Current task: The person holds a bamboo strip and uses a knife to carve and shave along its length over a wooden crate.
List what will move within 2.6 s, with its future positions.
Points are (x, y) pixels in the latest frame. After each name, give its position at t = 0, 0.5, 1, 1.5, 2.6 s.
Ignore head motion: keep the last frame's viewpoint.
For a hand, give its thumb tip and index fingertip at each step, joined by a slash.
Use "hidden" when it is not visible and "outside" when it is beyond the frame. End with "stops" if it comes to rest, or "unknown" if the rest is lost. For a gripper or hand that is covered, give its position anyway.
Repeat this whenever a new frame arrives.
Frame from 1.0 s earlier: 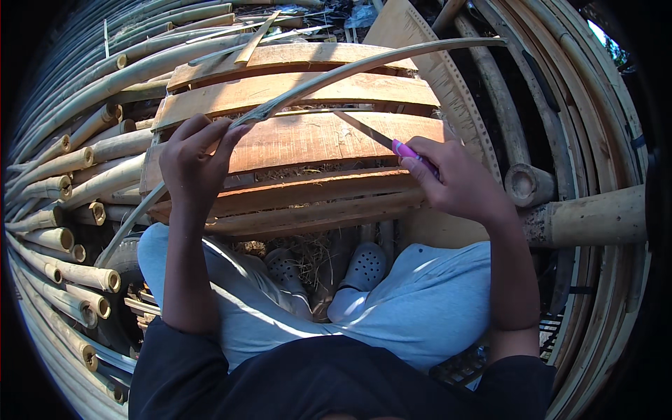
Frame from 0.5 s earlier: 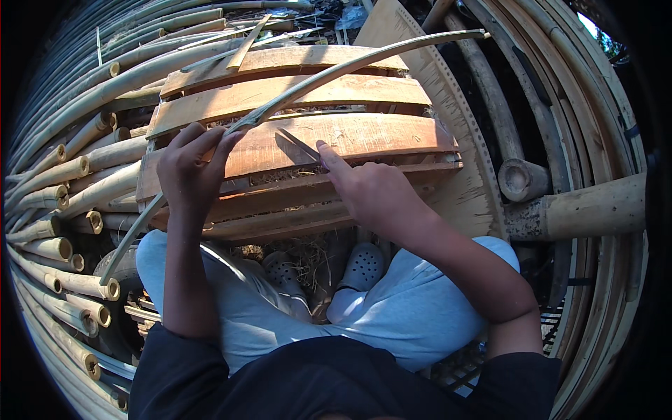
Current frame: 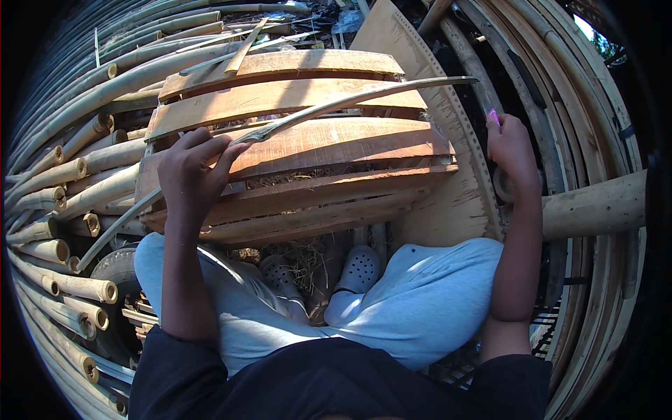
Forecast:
long thin bamboo strip: (275, 126) (276, 96) (278, 117) (270, 137) (282, 148)
knife with pink-purple handle: (491, 112) (352, 160) (472, 119) (411, 124) (365, 130)
left hand: (243, 147)/(229, 140) (226, 135)/(216, 131) (229, 144)/(218, 139) (202, 160)/(194, 150) (260, 165)/(252, 159)
right hand: (486, 121)/(488, 131) (372, 182)/(378, 178) (472, 138)/(477, 148) (421, 137)/(425, 134) (388, 135)/(390, 128)

